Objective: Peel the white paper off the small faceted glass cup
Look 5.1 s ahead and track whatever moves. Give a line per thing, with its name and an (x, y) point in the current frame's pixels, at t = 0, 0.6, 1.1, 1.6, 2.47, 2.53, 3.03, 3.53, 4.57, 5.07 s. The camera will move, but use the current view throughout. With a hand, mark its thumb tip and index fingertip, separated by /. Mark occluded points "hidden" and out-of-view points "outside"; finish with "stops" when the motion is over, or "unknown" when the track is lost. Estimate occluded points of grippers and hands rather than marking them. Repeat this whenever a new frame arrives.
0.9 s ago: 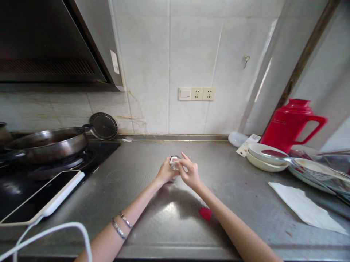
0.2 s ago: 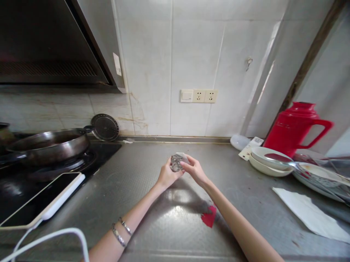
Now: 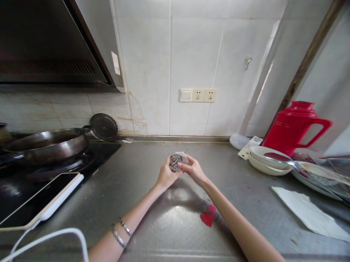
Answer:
small faceted glass cup: (175, 163) (178, 166) (176, 164) (177, 166) (177, 166) (179, 168) (178, 169) (178, 169) (180, 169) (178, 166)
small piece of white paper: (182, 155) (183, 158) (182, 159) (181, 158) (181, 158) (180, 159) (177, 165) (172, 167) (182, 160) (180, 164)
left hand: (183, 170)/(175, 157) (185, 179)/(178, 157) (182, 175)/(174, 157) (182, 177)/(176, 156) stops
right hand: (179, 165)/(177, 156) (180, 159)/(178, 161) (183, 156)/(180, 156) (183, 158)/(178, 157) (183, 160)/(177, 158) (184, 159)/(178, 159) (182, 168)/(174, 166) (177, 171)/(169, 169) (185, 161)/(179, 161) (184, 165)/(177, 162)

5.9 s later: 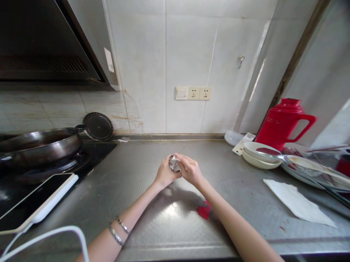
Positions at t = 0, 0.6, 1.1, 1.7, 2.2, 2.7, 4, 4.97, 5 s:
small faceted glass cup: (174, 164) (175, 162) (173, 160) (172, 159) (169, 159) (176, 158) (177, 166) (173, 166) (173, 166)
small piece of white paper: (171, 161) (177, 155) (176, 158) (175, 154) (174, 151) hidden (179, 156) (172, 160) (172, 160)
left hand: (182, 172)/(176, 158) (183, 168)/(177, 161) (183, 166)/(176, 159) (182, 165)/(176, 162) (176, 158)/(177, 163) (180, 172)/(169, 151) (182, 176)/(175, 156) stops
right hand: (179, 163)/(172, 158) (182, 158)/(176, 155) (181, 163)/(174, 157) (181, 158)/(176, 156) (172, 171)/(172, 150) (174, 160)/(174, 153) (180, 155)/(175, 158) (177, 166)/(169, 162) (177, 166)/(169, 162)

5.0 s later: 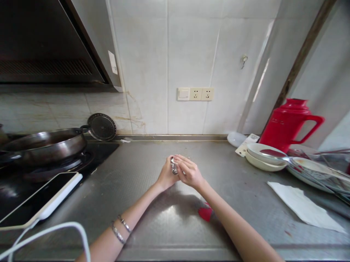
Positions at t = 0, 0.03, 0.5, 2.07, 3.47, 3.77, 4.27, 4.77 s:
small faceted glass cup: (174, 167) (175, 167) hidden (172, 162) (170, 159) (172, 161) (172, 162) (172, 159)

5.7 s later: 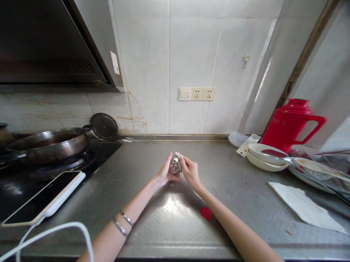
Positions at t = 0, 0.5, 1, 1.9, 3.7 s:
small faceted glass cup: (176, 164) (174, 162) (172, 160) hidden (170, 159)
small piece of white paper: (178, 155) (177, 155) (172, 160) (177, 156) (172, 161)
right hand: (181, 159)/(176, 154) (179, 160)/(175, 155) (174, 168)/(167, 161) (181, 162)/(175, 158) (174, 172)/(168, 166)

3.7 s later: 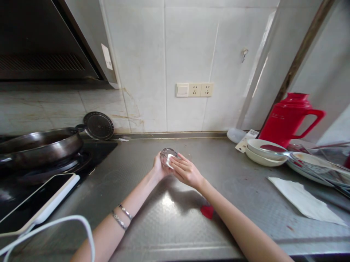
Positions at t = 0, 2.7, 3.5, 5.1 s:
small piece of white paper: (170, 160) (170, 161) (174, 153) (178, 152)
right hand: (172, 171)/(166, 165) (175, 171)/(169, 167) (179, 161)/(173, 156) (182, 157)/(175, 151)

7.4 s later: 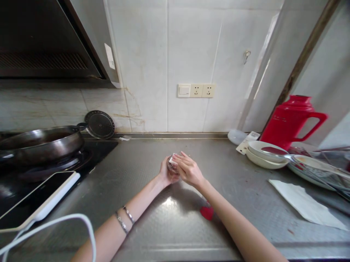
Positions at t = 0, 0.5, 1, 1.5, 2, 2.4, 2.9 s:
small faceted glass cup: (172, 164) (171, 162) (172, 160) (172, 159) (177, 161) (180, 162) (183, 163)
small piece of white paper: (172, 159) (171, 161) (170, 165) (186, 150) (188, 151) (186, 154) (188, 156)
right hand: (177, 166)/(169, 162) (176, 169)/(168, 166) (176, 171)/(168, 168) (191, 149)/(188, 157) (192, 150)/(189, 150) (188, 152)/(187, 153) (189, 152)/(188, 155)

